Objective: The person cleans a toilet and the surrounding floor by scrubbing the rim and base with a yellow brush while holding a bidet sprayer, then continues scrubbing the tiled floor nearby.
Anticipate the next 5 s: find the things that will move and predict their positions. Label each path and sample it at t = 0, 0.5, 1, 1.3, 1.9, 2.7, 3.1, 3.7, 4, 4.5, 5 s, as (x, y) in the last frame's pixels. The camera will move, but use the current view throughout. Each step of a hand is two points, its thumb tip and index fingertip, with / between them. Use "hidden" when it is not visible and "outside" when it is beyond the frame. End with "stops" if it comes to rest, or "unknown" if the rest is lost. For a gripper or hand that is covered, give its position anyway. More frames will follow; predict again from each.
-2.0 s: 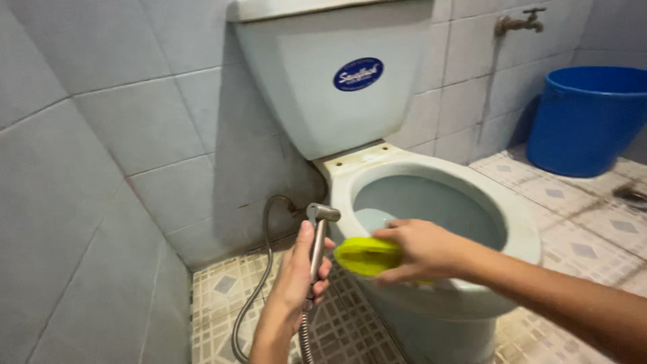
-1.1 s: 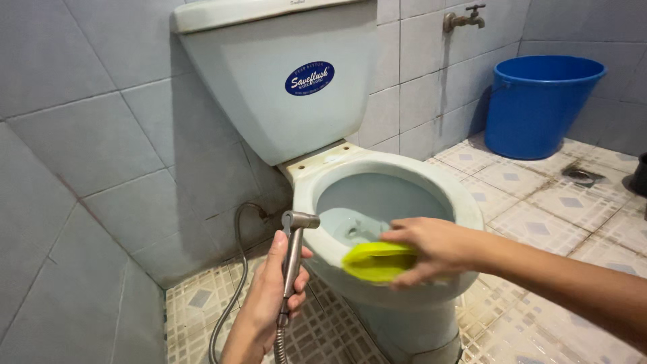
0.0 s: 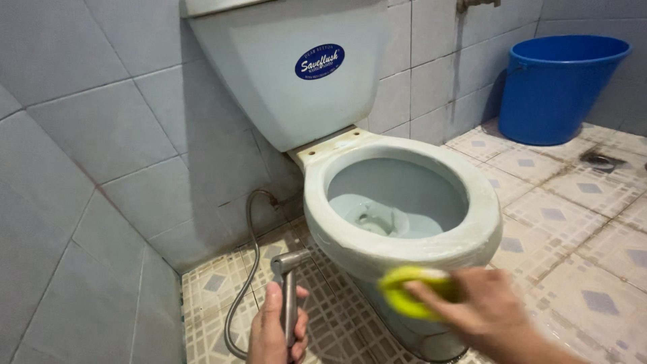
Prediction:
yellow scrub brush: (421, 292) (415, 291) (385, 297) (460, 287) (427, 273) (470, 245) (505, 205) (511, 220) (512, 218) (509, 194) (483, 236)
metal bidet sprayer with hose: (288, 291) (288, 293) (334, 301) (316, 295) (319, 290) (390, 269) (376, 271) (436, 262) (442, 252) (443, 251) (436, 240)
left hand: (271, 280)/(306, 295) (267, 286)/(304, 299) (313, 292)/(342, 311) (298, 285)/(331, 303) (298, 276)/(331, 302) (369, 261)/(397, 279) (368, 257)/(391, 276) (417, 249)/(446, 276) (425, 241)/(452, 264) (424, 236)/(451, 258) (419, 228)/(448, 250)
right hand: (441, 308)/(410, 286) (431, 312)/(398, 281) (401, 316)/(372, 282) (447, 310)/(443, 278) (425, 293)/(432, 255) (449, 260)/(477, 236) (494, 213)/(506, 199) (500, 232)/(508, 214) (503, 227)/(513, 206) (504, 201)/(504, 187) (473, 247)/(485, 242)

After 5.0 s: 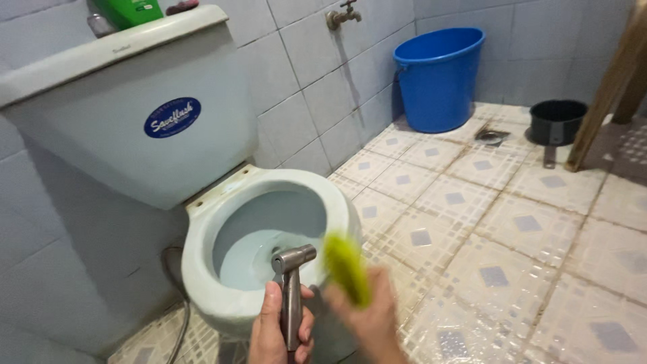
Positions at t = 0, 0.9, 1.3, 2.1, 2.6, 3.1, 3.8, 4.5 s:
yellow scrub brush: (347, 269) (359, 185) (362, 202) (365, 232) (367, 274) (369, 293) (366, 214) (331, 257)
metal bidet sprayer with hose: (290, 290) (314, 267) (321, 239) (289, 273) (289, 278) (285, 293) (263, 302) (254, 283)
left hand: (266, 286)/(308, 295) (290, 261)/(327, 275) (304, 227)/(332, 250) (267, 262)/(302, 284) (269, 270)/(306, 289) (264, 283)/(300, 301) (245, 294)/(283, 311) (231, 275)/(273, 290)
right hand: (335, 285)/(351, 273) (349, 188)/(352, 189) (354, 209)/(358, 198) (352, 244)/(366, 224) (354, 279)/(374, 253) (367, 288)/(377, 281) (355, 224)/(370, 204) (329, 277)/(333, 230)

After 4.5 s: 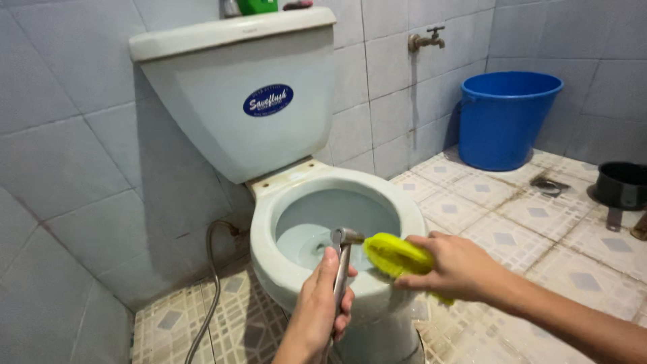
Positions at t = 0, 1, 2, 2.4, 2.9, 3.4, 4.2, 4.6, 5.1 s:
yellow scrub brush: (404, 263) (398, 226) (317, 286) (249, 215) (294, 265) (264, 203) (305, 170) (305, 173) (378, 174)
metal bidet sprayer with hose: (343, 266) (322, 264) (208, 274) (179, 272) (204, 259) (206, 259) (212, 204) (243, 189) (258, 185)
left hand: (327, 253)/(355, 278) (302, 250)/(334, 272) (186, 261)/(223, 276) (158, 261)/(199, 275) (182, 249)/(218, 263) (186, 249)/(223, 262) (195, 195)/(224, 213) (231, 178)/(255, 199) (247, 174)/(268, 195)
right hand: (403, 281)/(408, 237) (394, 246)/(399, 220) (321, 310)/(313, 258) (242, 234)/(257, 206) (282, 286)/(291, 238) (253, 214)/(271, 190) (294, 180)/(311, 168) (297, 183)/(308, 163) (368, 181)/(380, 161)

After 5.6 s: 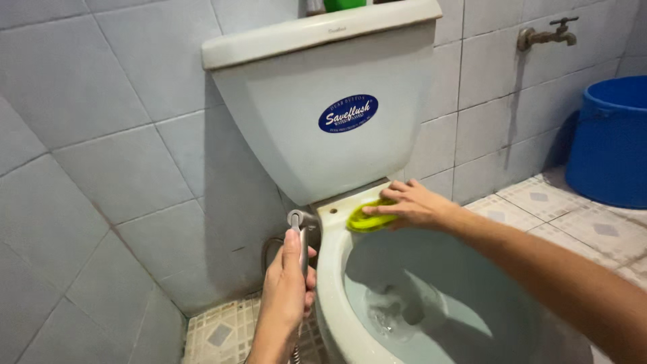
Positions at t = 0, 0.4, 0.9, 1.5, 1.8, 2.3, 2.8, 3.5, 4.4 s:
yellow scrub brush: (372, 215) (421, 218) (389, 224) (384, 238) (402, 225) (381, 250) (377, 225) (430, 244) (431, 236)
metal bidet sprayer with hose: (302, 245) (329, 245) (318, 249) (331, 249) (327, 244) (292, 280) (301, 289) (310, 306) (329, 312)
left hand: (293, 237)/(315, 258) (315, 233)/(337, 258) (304, 238)/(326, 264) (317, 235)/(339, 260) (315, 232)/(339, 252) (274, 275)/(307, 289) (280, 284)/(315, 297) (287, 297)/(326, 312) (308, 298)/(344, 321)
right hand: (395, 233)/(367, 213) (441, 217)/(407, 222) (407, 216)/(377, 230) (395, 231)/(372, 243) (416, 221)/(389, 228) (392, 246)/(368, 259) (396, 214)/(364, 230) (442, 246)/(423, 240) (445, 238)/(438, 229)

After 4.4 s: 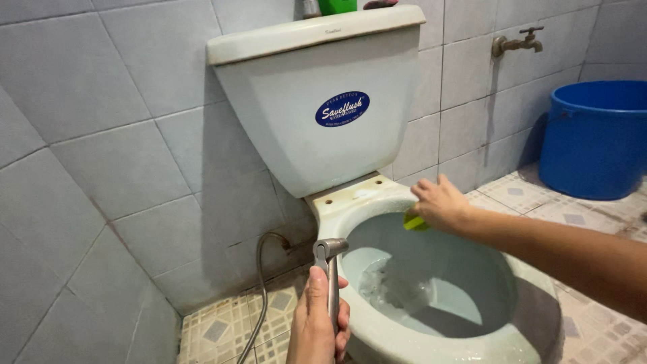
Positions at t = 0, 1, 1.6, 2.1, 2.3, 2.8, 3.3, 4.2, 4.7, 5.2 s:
yellow scrub brush: (417, 218) (408, 299) (345, 241) (360, 258) (351, 235) (363, 269) (364, 270) (440, 219) (382, 207) (330, 275)
metal bidet sprayer with hose: (332, 279) (303, 285) (290, 278) (303, 280) (296, 279) (297, 278) (299, 276) (332, 264) (309, 263) (273, 295)
left hand: (312, 266)/(345, 287) (280, 272)/(321, 291) (272, 270)/(306, 286) (281, 269)/(316, 285) (280, 271)/(311, 289) (283, 270)/(310, 290) (287, 265)/(314, 284) (315, 255)/(343, 273) (292, 259)/(321, 273) (254, 287)/(287, 302)
right hand: (429, 218)/(423, 212) (383, 296)/(399, 305) (348, 220)/(337, 239) (349, 235)/(348, 254) (350, 219)/(343, 233) (350, 249)/(351, 269) (345, 247)/(352, 273) (457, 232)/(434, 218) (394, 207)/(368, 198) (329, 298)/(329, 256)

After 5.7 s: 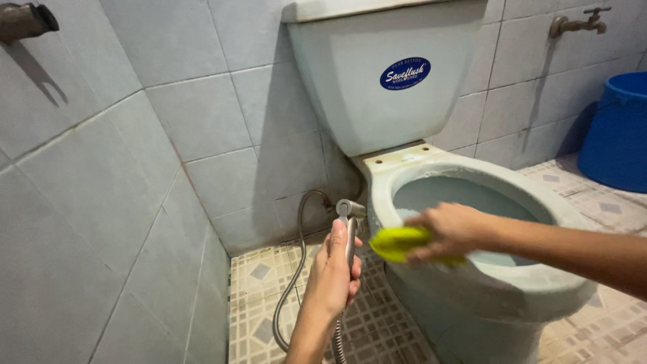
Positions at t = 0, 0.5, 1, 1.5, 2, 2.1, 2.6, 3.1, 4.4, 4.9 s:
yellow scrub brush: (409, 246) (350, 241) (356, 325) (310, 347) (302, 310) (309, 334) outside outside (329, 338) outside
metal bidet sprayer with hose: (350, 235) (283, 277) (269, 359) (270, 337) (270, 339) (266, 343) (289, 327) outside (299, 363) (328, 346)
left hand: (337, 224)/(360, 247) (296, 280)/(270, 287) (258, 362)/outside (261, 341)/(273, 362) (266, 339)/(263, 352) (269, 340)/(257, 349) (295, 336)/(280, 331) outside outside (317, 348)/outside
right hand: (412, 263)/(405, 229) (362, 265)/(343, 229) (345, 322)/(350, 325) outside/(308, 329) (309, 326)/(300, 315) (316, 354)/(308, 335) outside outside (324, 356)/(332, 322) outside/(386, 351)

